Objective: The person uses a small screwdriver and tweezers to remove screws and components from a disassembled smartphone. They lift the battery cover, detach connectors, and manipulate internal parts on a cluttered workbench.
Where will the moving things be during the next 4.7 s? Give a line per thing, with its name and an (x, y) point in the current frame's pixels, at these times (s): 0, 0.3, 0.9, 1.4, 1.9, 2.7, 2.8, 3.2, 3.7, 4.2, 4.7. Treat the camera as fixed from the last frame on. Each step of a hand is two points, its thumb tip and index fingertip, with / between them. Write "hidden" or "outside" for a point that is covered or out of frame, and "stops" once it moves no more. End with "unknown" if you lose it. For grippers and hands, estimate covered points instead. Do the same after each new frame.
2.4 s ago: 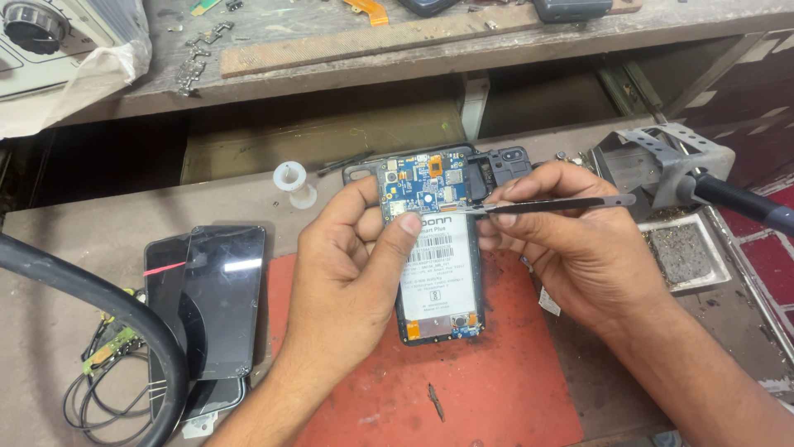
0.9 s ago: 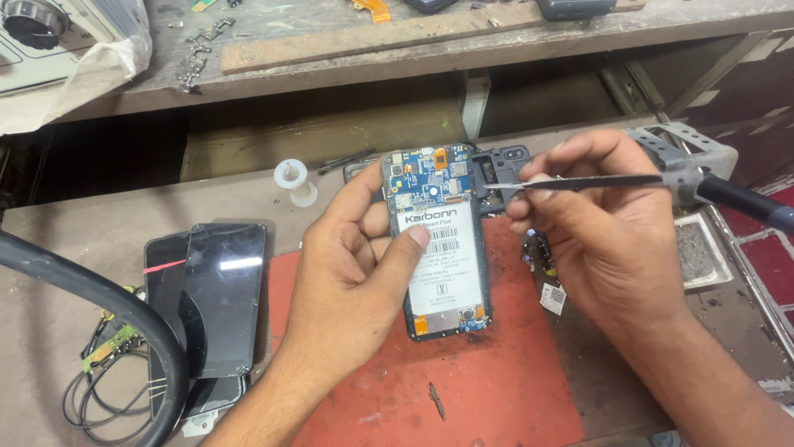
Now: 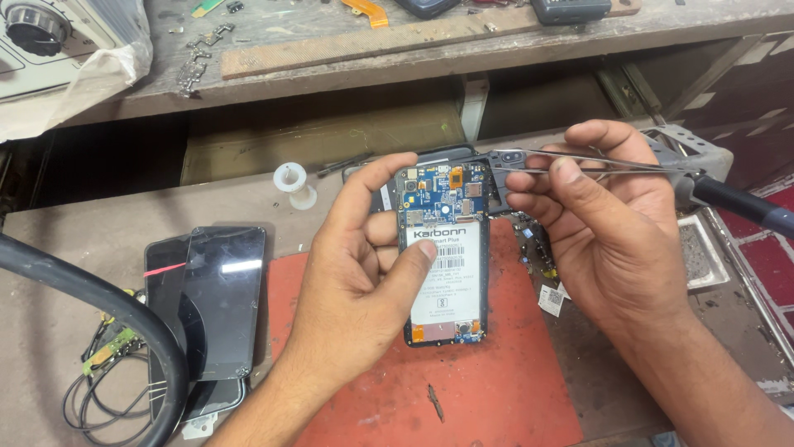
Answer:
metal tweezers: (589, 163) (593, 161) (585, 161) (583, 161) (585, 166) (587, 195) (582, 204) (571, 208) (572, 209) (581, 199) (588, 187)
left hand: (429, 250)/(411, 158) (429, 249)/(411, 160) (431, 251)/(417, 164) (430, 253)/(418, 165) (433, 254)/(418, 164) (431, 251)/(416, 166) (433, 252)/(415, 165) (431, 252)/(415, 167) (425, 251)/(410, 165) (429, 238)/(419, 166) (430, 231)/(421, 165)
right hand: (570, 162)/(574, 133) (575, 159)/(573, 137) (579, 160)/(568, 146) (575, 162)/(566, 147) (577, 163)/(571, 152) (529, 206)/(555, 186) (526, 209)/(551, 194) (517, 212)/(540, 205) (519, 213)/(543, 202) (533, 204)/(553, 186) (544, 192)/(576, 185)

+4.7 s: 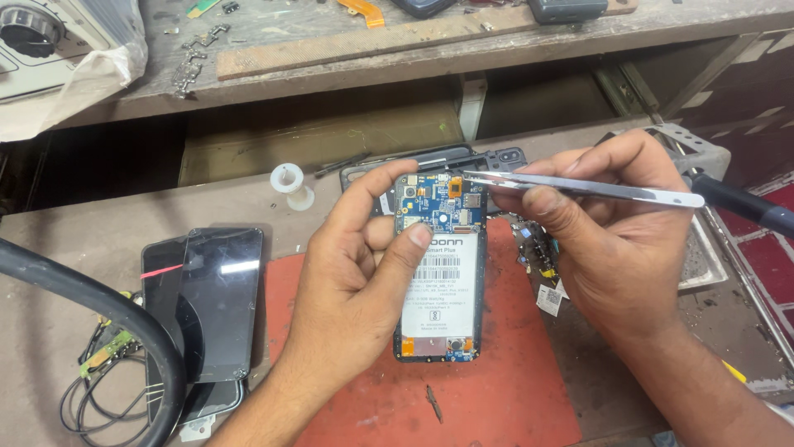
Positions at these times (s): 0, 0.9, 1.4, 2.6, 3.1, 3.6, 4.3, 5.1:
opened Karbonn smartphone: (439, 266) (437, 261) (435, 264) (446, 274) (442, 265) (436, 249) (437, 244) (445, 252)
metal tweezers: (583, 187) (592, 181) (585, 185) (572, 175) (602, 168) (557, 191) (542, 208) (594, 162)
blue phone circuit board: (440, 202) (441, 205) (439, 209) (450, 212) (441, 202) (429, 189) (432, 187) (448, 198)
left hand: (426, 232)/(417, 166) (421, 234)/(404, 152) (423, 236)/(407, 160) (434, 242)/(427, 174) (430, 246)/(409, 159) (427, 248)/(398, 152) (426, 250)/(400, 151) (431, 257)/(411, 156)
right hand: (539, 193)/(572, 185) (548, 186)/(585, 170) (538, 189)/(576, 175) (548, 178)/(573, 167) (607, 157)/(594, 161) (523, 196)/(475, 182) (503, 215)/(470, 177) (522, 194)/(494, 186)

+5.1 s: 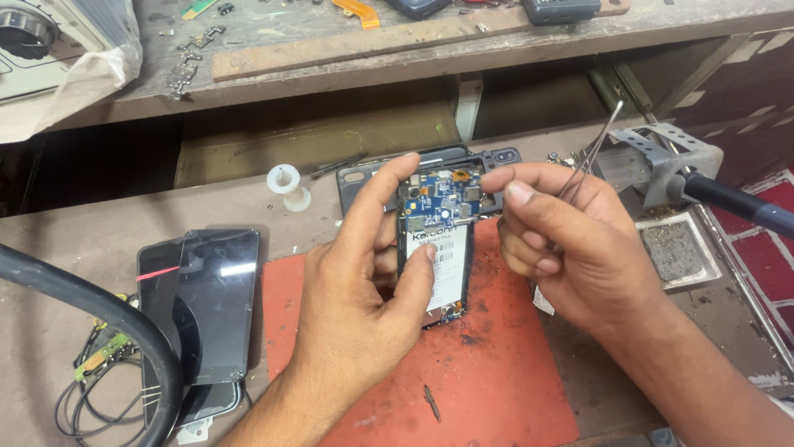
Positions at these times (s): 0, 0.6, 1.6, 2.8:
opened Karbonn smartphone: (439, 252) (450, 258) stops
metal tweezers: (586, 161) (591, 165) (600, 186) (633, 180)
blue phone circuit board: (442, 199) (454, 208) (455, 211) (463, 209)
left hand: (425, 257)/(405, 156) (436, 263)/(426, 162) (434, 263)/(420, 159) (437, 258)/(428, 163)
right hand: (515, 194)/(487, 186) (508, 205)/(507, 194) (503, 214)/(487, 189) (524, 197)/(515, 173)

